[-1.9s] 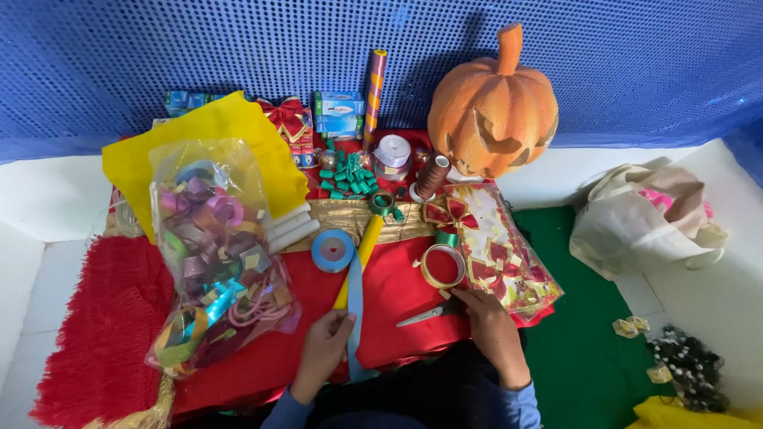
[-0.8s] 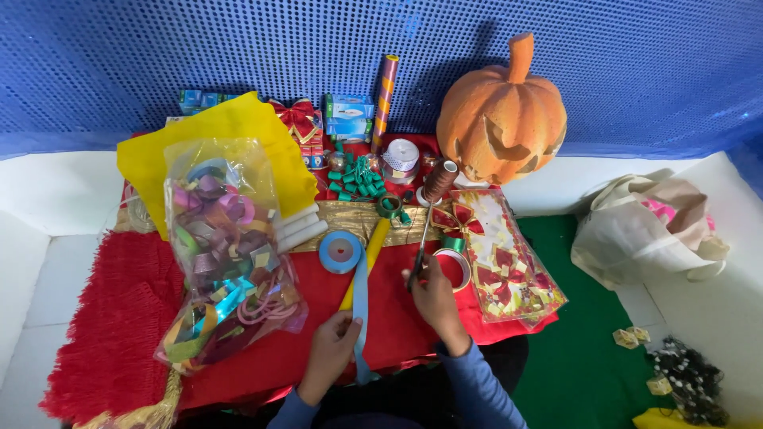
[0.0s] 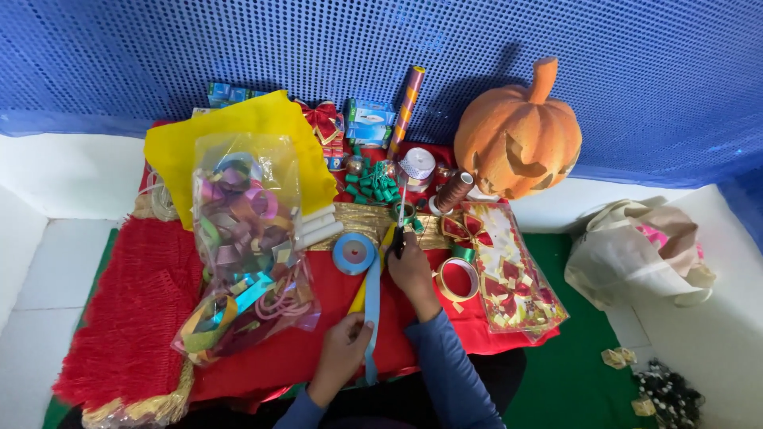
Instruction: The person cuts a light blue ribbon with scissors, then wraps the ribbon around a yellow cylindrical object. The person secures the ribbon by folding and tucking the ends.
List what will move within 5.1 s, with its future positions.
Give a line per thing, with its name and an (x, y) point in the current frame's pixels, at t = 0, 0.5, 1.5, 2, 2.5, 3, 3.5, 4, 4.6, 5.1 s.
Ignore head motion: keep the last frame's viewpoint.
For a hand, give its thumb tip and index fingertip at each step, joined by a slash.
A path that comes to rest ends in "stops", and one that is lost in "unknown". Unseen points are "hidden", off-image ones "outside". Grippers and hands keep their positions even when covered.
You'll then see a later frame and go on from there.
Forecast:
scissors with black and red handles: (399, 228) (398, 228) (435, 274) (425, 285) (420, 282) (410, 281) (409, 285) (411, 287) (410, 289) (404, 291)
yellow cylinder: (380, 259) (381, 259) (427, 259) stops
left hand: (370, 321)/(376, 327) (371, 322)/(376, 323) (375, 326)/(377, 319) (375, 329)/(364, 299) (376, 331)/(372, 296) (376, 335)/(374, 304) (379, 338)/(369, 307) (376, 339)/(370, 306) (373, 293)/(369, 286) (373, 291)/(367, 290)
right hand: (385, 248)/(399, 241) (381, 247)/(401, 243) (450, 294)/(449, 292) (441, 300)/(434, 302) (434, 296)/(427, 300) (425, 295)/(418, 300) (424, 299)/(416, 304) (429, 301)/(417, 304) (426, 309)/(413, 302) (419, 312)/(405, 302)

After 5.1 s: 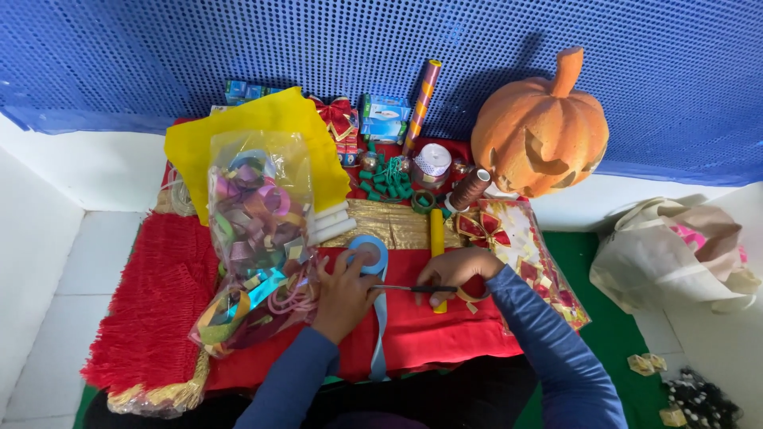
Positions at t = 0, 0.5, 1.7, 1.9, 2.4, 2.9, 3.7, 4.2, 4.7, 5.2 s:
scissors with black and red handles: (414, 288) (411, 287) (410, 287) (411, 286) (426, 279) (429, 277) (426, 278) (428, 279) (422, 286) (416, 298)
left hand: (382, 287)/(377, 286) (381, 288)/(376, 288) (383, 288)/(379, 288) (384, 291)/(380, 285) (378, 274)/(371, 254) (397, 265)/(401, 261) (397, 267)/(396, 278) (398, 266)/(400, 278) (393, 265)/(397, 277) (392, 268)/(387, 286)
right hand: (428, 310)/(415, 299) (424, 309)/(414, 298) (425, 305)/(418, 299) (428, 305)/(417, 296) (444, 302)/(432, 301) (447, 300)/(429, 299) (448, 299)/(431, 305) (450, 298)/(440, 304) (425, 312)/(423, 310) (427, 305)/(411, 330)

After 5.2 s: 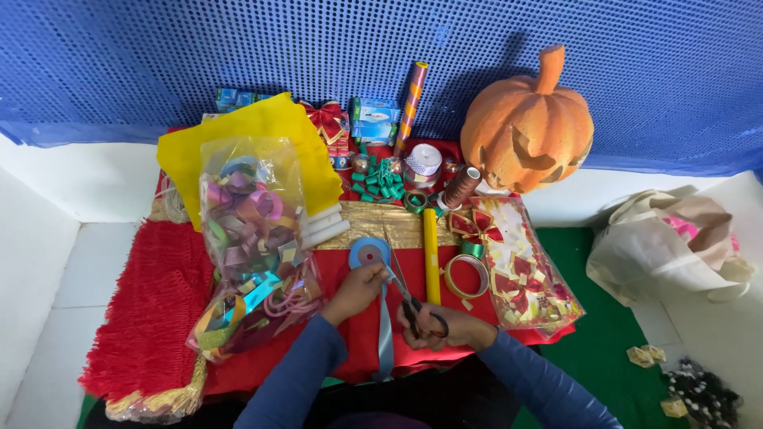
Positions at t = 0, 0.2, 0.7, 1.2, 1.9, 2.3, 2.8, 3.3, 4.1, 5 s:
right hand: (417, 304)/(404, 330) (425, 290)/(419, 338) (425, 306)/(411, 329) (430, 310)/(407, 330) (421, 316)/(410, 331) (424, 315)/(412, 331) (425, 309)/(407, 329) (427, 304)/(409, 328) (419, 288)/(422, 331) (412, 291)/(417, 323)

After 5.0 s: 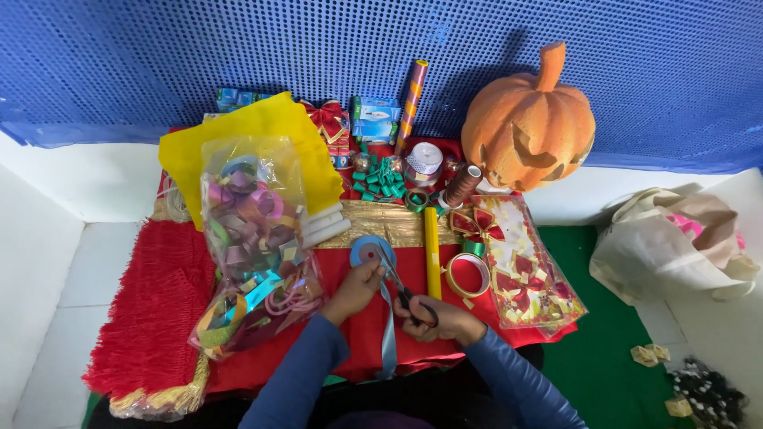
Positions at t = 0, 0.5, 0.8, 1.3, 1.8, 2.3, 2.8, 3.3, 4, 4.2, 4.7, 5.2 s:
right hand: (413, 288)/(418, 321) (417, 285)/(411, 331) (414, 291)/(401, 320) (412, 285)/(409, 323) (403, 290)/(408, 326) (405, 311)/(401, 326) (404, 310)/(405, 327) (407, 297)/(410, 332) (409, 287)/(401, 321) (409, 284)/(397, 316) (409, 284)/(404, 319) (421, 278)/(400, 318)

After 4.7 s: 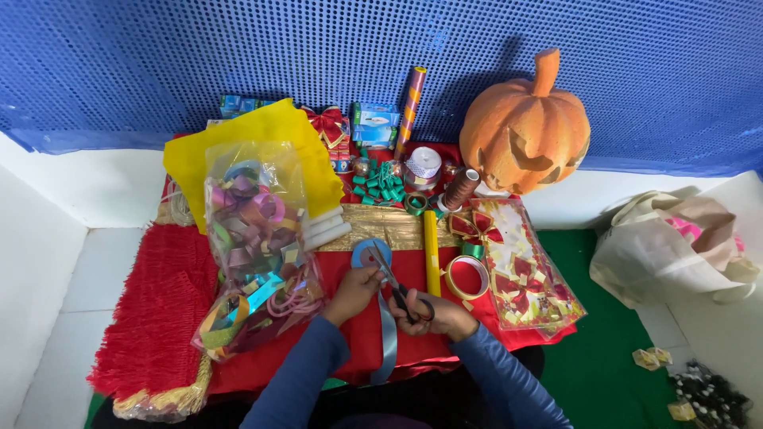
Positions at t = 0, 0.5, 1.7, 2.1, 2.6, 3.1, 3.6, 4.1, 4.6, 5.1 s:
scissors with black and red handles: (397, 287) (397, 285) (463, 294) (480, 315) (448, 323) (467, 299) (497, 303) stops
light blue ribbon strip: (389, 329) (388, 330) (390, 337) (358, 348) (374, 355) (384, 352) (400, 353) (401, 355) (413, 349) (459, 277)
left hand: (384, 272)/(379, 289) (382, 272)/(377, 289) (372, 292)/(379, 262) (350, 311)/(355, 280) (368, 330)/(376, 300) (376, 337)/(390, 307) (395, 341)/(403, 310) (399, 344)/(407, 318) (411, 356)/(419, 331) (381, 316)/(374, 297)
right hand: (410, 283)/(405, 318) (421, 277)/(401, 317) (447, 323)/(438, 317) (454, 344)/(456, 318) (425, 353)/(429, 317) (472, 331)/(476, 311) (500, 329)/(515, 313) (498, 328)/(508, 314) (412, 360)/(415, 353) (531, 195)/(540, 200)

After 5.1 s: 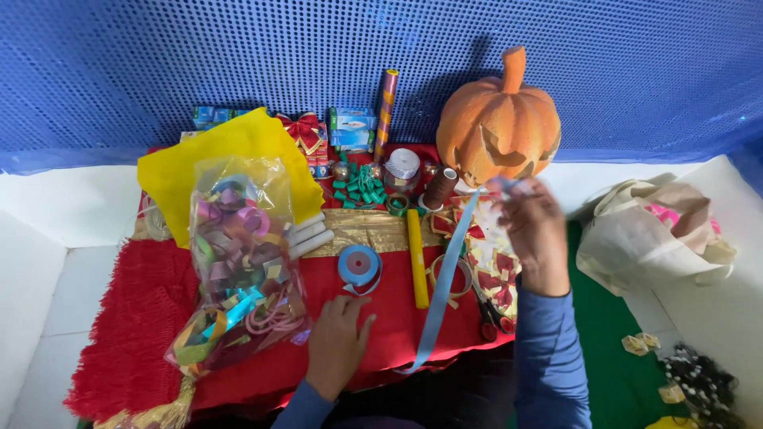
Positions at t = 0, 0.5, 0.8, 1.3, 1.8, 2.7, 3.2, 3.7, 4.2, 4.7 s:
light blue ribbon roll: (358, 263) (358, 263) (358, 263) (353, 265) (353, 265) (353, 264) (353, 272) (353, 272) (368, 282) (369, 290)
light blue ribbon strip: (446, 274) (483, 219) (477, 222) stops
left hand: (372, 318)/(365, 298) (357, 302)/(349, 290) (342, 297)/(334, 296) (322, 292)/(324, 299) (328, 291)/(325, 296) (327, 283)/(320, 282) (332, 287)/(325, 284) (336, 282)/(330, 259) (358, 287)/(352, 261) (369, 288)/(370, 273)
right hand: (510, 190)/(519, 195) (421, 219)/(429, 201) (393, 247)/(382, 239) (349, 292)/(347, 266) (348, 282)/(352, 269) (349, 270)/(354, 270) (347, 280)/(357, 278) (344, 298)/(359, 277) (366, 298)/(371, 282) (374, 304)/(378, 292)

